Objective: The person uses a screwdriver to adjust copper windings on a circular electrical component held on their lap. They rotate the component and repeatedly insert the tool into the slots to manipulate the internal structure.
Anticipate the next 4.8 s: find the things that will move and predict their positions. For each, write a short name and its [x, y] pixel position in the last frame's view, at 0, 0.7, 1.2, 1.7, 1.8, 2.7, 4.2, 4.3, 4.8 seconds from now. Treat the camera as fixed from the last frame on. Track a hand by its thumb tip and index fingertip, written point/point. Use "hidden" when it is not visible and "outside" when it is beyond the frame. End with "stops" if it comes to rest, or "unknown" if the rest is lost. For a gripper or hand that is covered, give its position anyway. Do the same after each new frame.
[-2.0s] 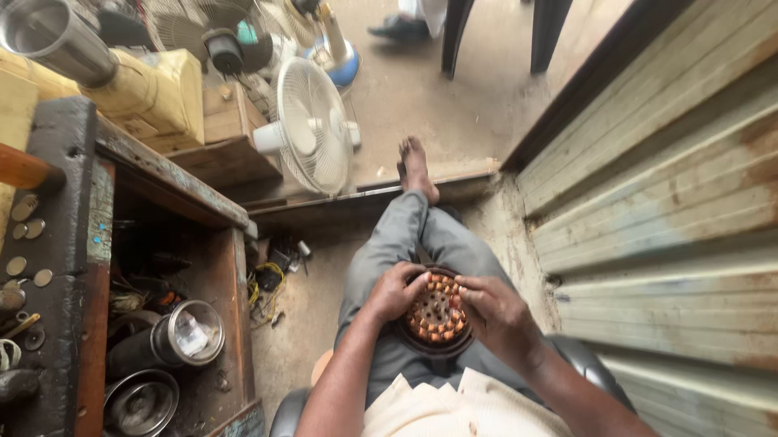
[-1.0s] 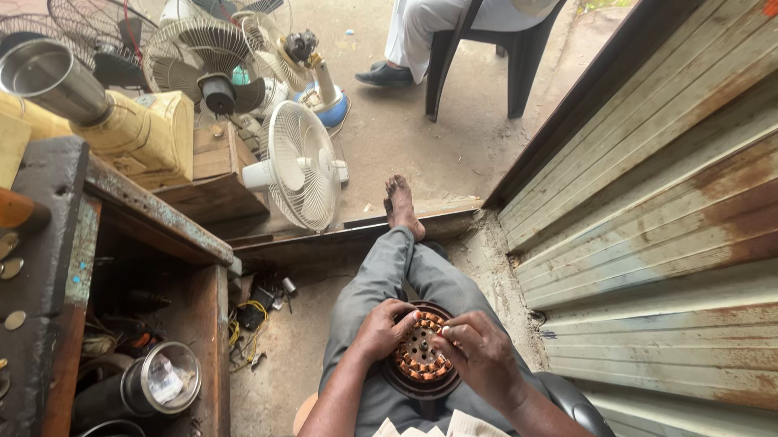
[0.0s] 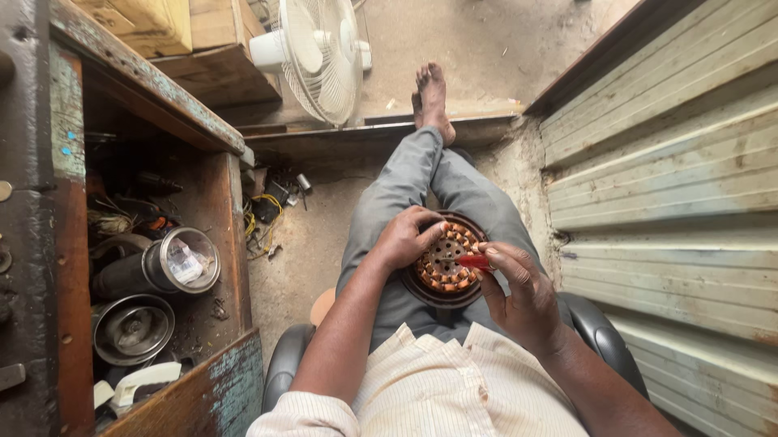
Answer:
red-handled screwdriver: [469, 260] [463, 266] [452, 279] [448, 259] [447, 259] [453, 253] [459, 257] stops
right hand: [478, 274]/[490, 253] [467, 279]/[475, 263] [458, 307]/[458, 293] [453, 267]/[449, 237] [452, 269]/[448, 243] [456, 260]/[459, 227] [465, 261]/[466, 228] [465, 262]/[467, 230] [463, 268]/[463, 236]

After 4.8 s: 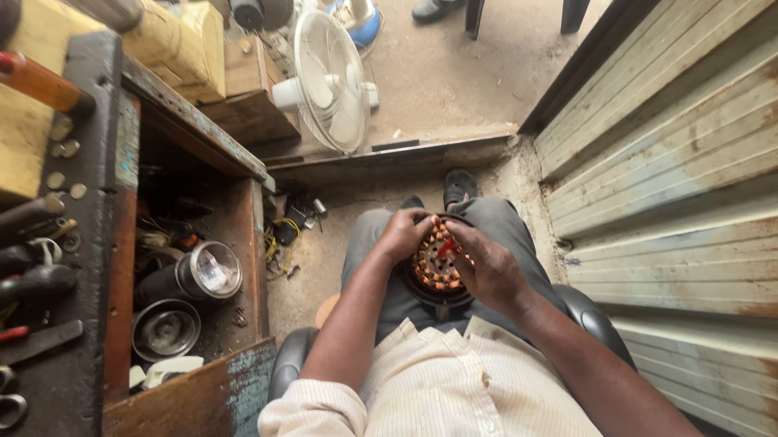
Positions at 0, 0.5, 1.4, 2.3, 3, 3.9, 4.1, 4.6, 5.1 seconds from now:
round motor stator with copper windings: [441, 261] [438, 259] [438, 240] [436, 242] [433, 244] [433, 241] [435, 244] [430, 253] [433, 251]
red-handled screwdriver: [447, 248] [436, 248] [434, 225] [433, 210] [429, 221] [428, 219] hidden hidden hidden
left hand: [436, 219]/[435, 218] [437, 214]/[436, 217] [430, 198]/[428, 200] [427, 202]/[426, 202] [430, 204]/[430, 202] [426, 202]/[427, 201] [427, 203]/[424, 205] [424, 211]/[424, 211] [426, 211]/[425, 212]
right hand: [454, 254]/[450, 223] [446, 255]/[435, 228] [432, 230]/[431, 208] [439, 219]/[437, 190] [427, 230]/[422, 198] [426, 226]/[426, 201] [424, 229]/[425, 206] [423, 229]/[418, 204] [421, 232]/[415, 203]

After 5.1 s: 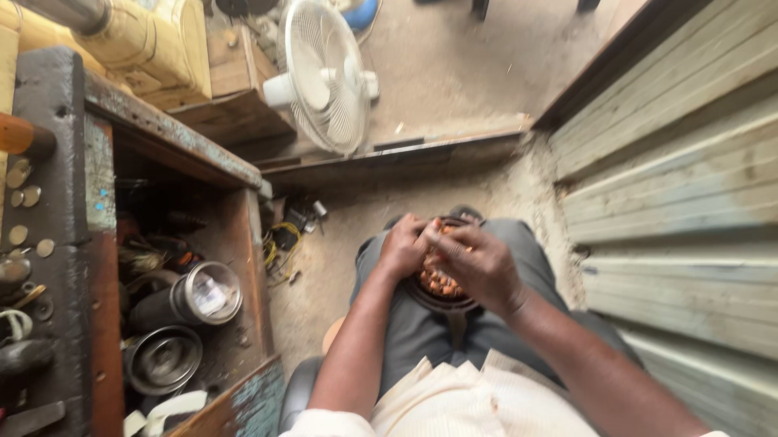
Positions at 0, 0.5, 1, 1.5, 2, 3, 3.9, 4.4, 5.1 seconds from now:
round motor stator with copper windings: [442, 268] [445, 267] [448, 260] [433, 274] [431, 273] [428, 276] [429, 278] [439, 264] [466, 259]
red-handled screwdriver: hidden [443, 248] [457, 242] [443, 254] hidden hidden hidden hidden hidden
left hand: [435, 226]/[433, 226] [440, 225]/[438, 224] [434, 222]/[432, 224] [428, 232]/[426, 232] [427, 232]/[426, 230] [425, 231]/[425, 232] [428, 233]/[426, 234] [437, 237]/[437, 235] [457, 239]/[463, 220]
right hand: [432, 261]/[426, 231] [436, 256]/[433, 221] [467, 243]/[464, 220] [443, 258]/[437, 228] [429, 261]/[425, 229] [431, 254]/[429, 222] [439, 258]/[436, 214] [465, 229]/[445, 225] [481, 221]/[485, 218]

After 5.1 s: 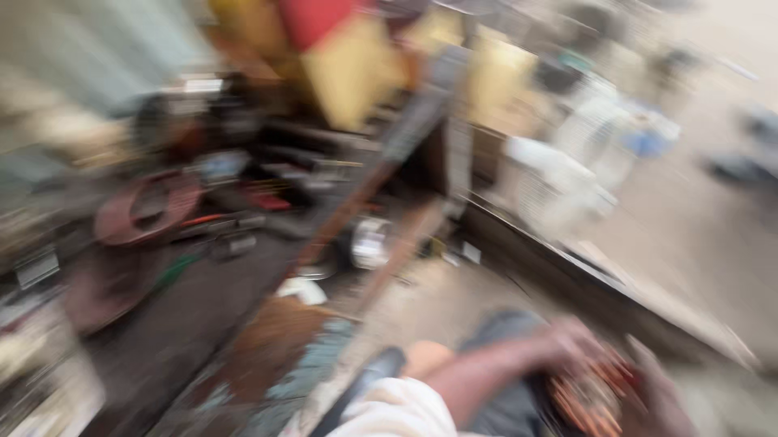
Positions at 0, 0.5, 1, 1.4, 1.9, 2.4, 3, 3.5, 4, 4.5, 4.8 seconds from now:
round motor stator with copper windings: [588, 393] [532, 378] [540, 376] stops
left hand: [597, 370]/[610, 359] [557, 344]/[558, 341] [575, 346]/[568, 344] [574, 344]/[567, 343] [573, 345]/[565, 342] [572, 343]/[562, 341] [572, 345]/[560, 341] stops
right hand: [619, 373]/[621, 374] [574, 378]/[592, 341] [567, 371]/[587, 346] [567, 372]/[587, 346] [571, 373]/[585, 346] [574, 377]/[588, 355] [588, 381]/[608, 347] [573, 369]/[601, 342] [579, 387]/[603, 347] [574, 373]/[601, 340] [576, 374]/[605, 341]

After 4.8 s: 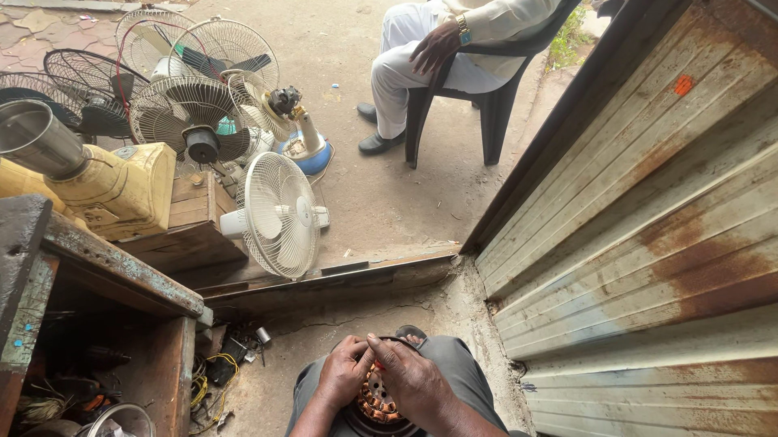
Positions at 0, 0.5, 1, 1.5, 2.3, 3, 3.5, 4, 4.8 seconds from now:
round motor stator with copper windings: [383, 390] [380, 390] [381, 390] [382, 388] [389, 386] [389, 387] [390, 384] [394, 382] [394, 372]
red-handled screwdriver: [378, 362] [378, 362] [379, 361] [379, 359] [387, 352] stops
left hand: [379, 346]/[376, 350] [377, 345]/[375, 349] [378, 345]/[376, 347] [378, 345]/[375, 348] [384, 344]/[382, 341] [385, 345]/[384, 344] [384, 344]/[382, 343] [384, 343]/[383, 339] [385, 332]/[384, 333]
right hand: [384, 372]/[373, 334] [382, 370]/[374, 332] [382, 367]/[375, 330] [381, 366]/[375, 330] [393, 362]/[385, 322] [389, 362]/[384, 322] [391, 358]/[390, 318] [396, 355]/[388, 319] [388, 358]/[383, 334]

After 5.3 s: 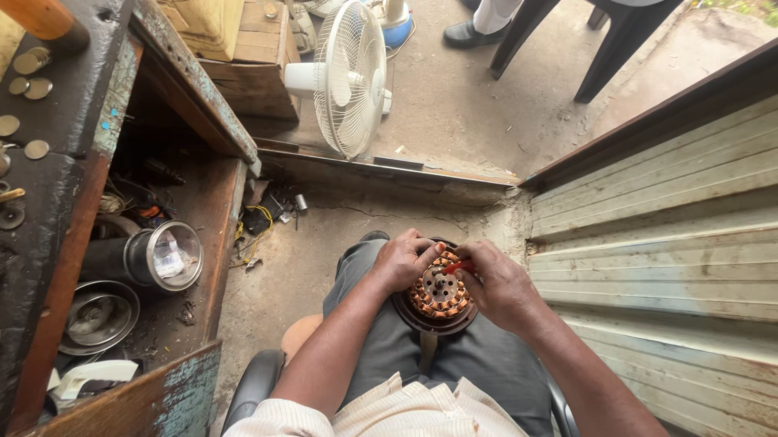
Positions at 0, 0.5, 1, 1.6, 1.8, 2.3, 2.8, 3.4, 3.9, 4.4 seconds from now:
red-handled screwdriver: [453, 267] [465, 271] [457, 276] [457, 283] [449, 282] [449, 279] [457, 277] [449, 283] [451, 280] [463, 273]
right hand: [455, 274]/[460, 251] [451, 274]/[465, 258] [450, 280]/[458, 253] [451, 288]/[461, 267] [448, 289]/[450, 264] [448, 290]/[451, 263] [445, 279]/[454, 266] [447, 294]/[450, 269] [443, 283]/[450, 260] [454, 283]/[462, 257]

